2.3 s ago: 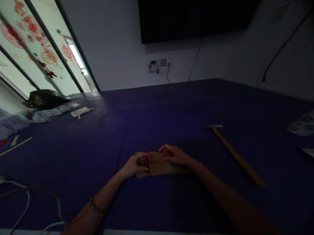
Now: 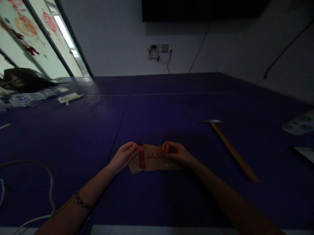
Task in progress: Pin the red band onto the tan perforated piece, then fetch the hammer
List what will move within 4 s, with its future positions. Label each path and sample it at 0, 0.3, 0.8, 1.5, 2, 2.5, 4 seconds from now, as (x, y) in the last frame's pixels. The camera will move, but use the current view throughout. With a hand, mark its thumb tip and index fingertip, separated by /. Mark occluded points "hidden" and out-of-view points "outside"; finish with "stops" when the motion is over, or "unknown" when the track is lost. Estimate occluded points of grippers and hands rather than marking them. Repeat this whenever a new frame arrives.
left hand: (137, 146)/(138, 148) (137, 145)/(138, 149) (143, 162)/(140, 152) (137, 146)/(136, 152) (137, 139)/(135, 148) (145, 147)/(136, 156) (146, 145)/(143, 151)
right hand: (165, 156)/(168, 155) (165, 155)/(169, 154) (166, 150)/(168, 151) (163, 153)/(162, 153) (161, 158)/(160, 157) (163, 152)/(161, 152) (158, 158)/(157, 157)

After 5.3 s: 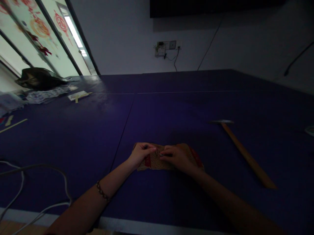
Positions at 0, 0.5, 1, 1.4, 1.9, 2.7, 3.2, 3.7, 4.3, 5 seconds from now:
bunch of small metal nails: (158, 152) (156, 154) (154, 156) (152, 158) (154, 159) (153, 158) (153, 154) (155, 159) (154, 156) hidden
left hand: (157, 149)/(156, 150) (147, 138)/(147, 144) (151, 145)/(149, 150) (152, 149)/(156, 150) (152, 149)/(157, 150) (157, 155)/(158, 150) (158, 154)/(159, 150) (160, 157)/(162, 155) (160, 160)/(161, 158) (161, 173)/(162, 160)
right hand: (160, 158)/(160, 160) (169, 144)/(166, 146) (179, 133)/(175, 133) (155, 157)/(156, 161) (157, 152)/(158, 157) (160, 157)/(156, 157) (158, 155)/(157, 154) (161, 152)/(158, 157) (160, 154)/(154, 157) (156, 160)/(153, 162)

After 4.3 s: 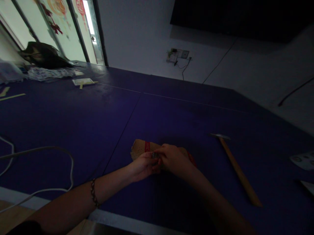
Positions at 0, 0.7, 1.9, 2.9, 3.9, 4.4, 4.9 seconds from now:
tan cardboard piece with red bands: (158, 148) (158, 148) (158, 148) (158, 148) (158, 148) (158, 148) (165, 158)
bunch of small metal nails: (155, 156) hidden (156, 153) (101, 144) (103, 146) (102, 148) (102, 149)
left hand: (161, 161)/(161, 159) (160, 173)/(162, 162) (155, 155)/(157, 159) (96, 149)/(98, 149) (102, 150)/(98, 150) (109, 150)/(110, 140) (148, 173)/(157, 165)
right hand: (161, 156)/(154, 157) (156, 160)/(153, 162) (155, 151)/(153, 150) (166, 170)/(162, 161) (176, 160)/(171, 150) (179, 157)/(175, 152) (172, 148)/(168, 146)

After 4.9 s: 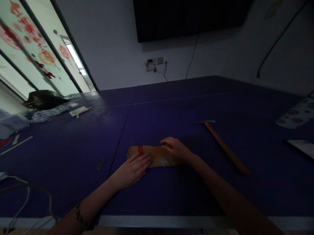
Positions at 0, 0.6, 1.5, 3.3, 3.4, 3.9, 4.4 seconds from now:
tan cardboard piece with red bands: (157, 157) (157, 157) (156, 158) hidden (110, 130) (106, 135) (106, 135)
left hand: (144, 174)/(151, 165) (152, 172)/(158, 168) (158, 165)/(155, 152) unknown
right hand: (162, 146)/(159, 145) (160, 161)/(162, 152) (155, 155)/(160, 152) (157, 148)/(157, 151) (157, 149)/(157, 150) (171, 141)/(171, 140) (210, 134)/(219, 134)

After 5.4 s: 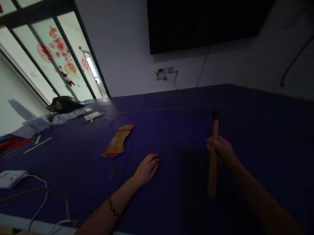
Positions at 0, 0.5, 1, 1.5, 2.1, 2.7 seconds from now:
wooden-handled hammer: (214, 154) (177, 183) (139, 175) (120, 169) stops
left hand: (158, 165)/(161, 161) (190, 205)/(180, 171) (142, 175)/(143, 163) (124, 165)/(122, 163) stops
right hand: (207, 137)/(207, 142) (174, 164)/(177, 170) (169, 170)/(170, 171) (165, 176)/(167, 175) (165, 178)/(166, 177) (165, 179)/(165, 177)

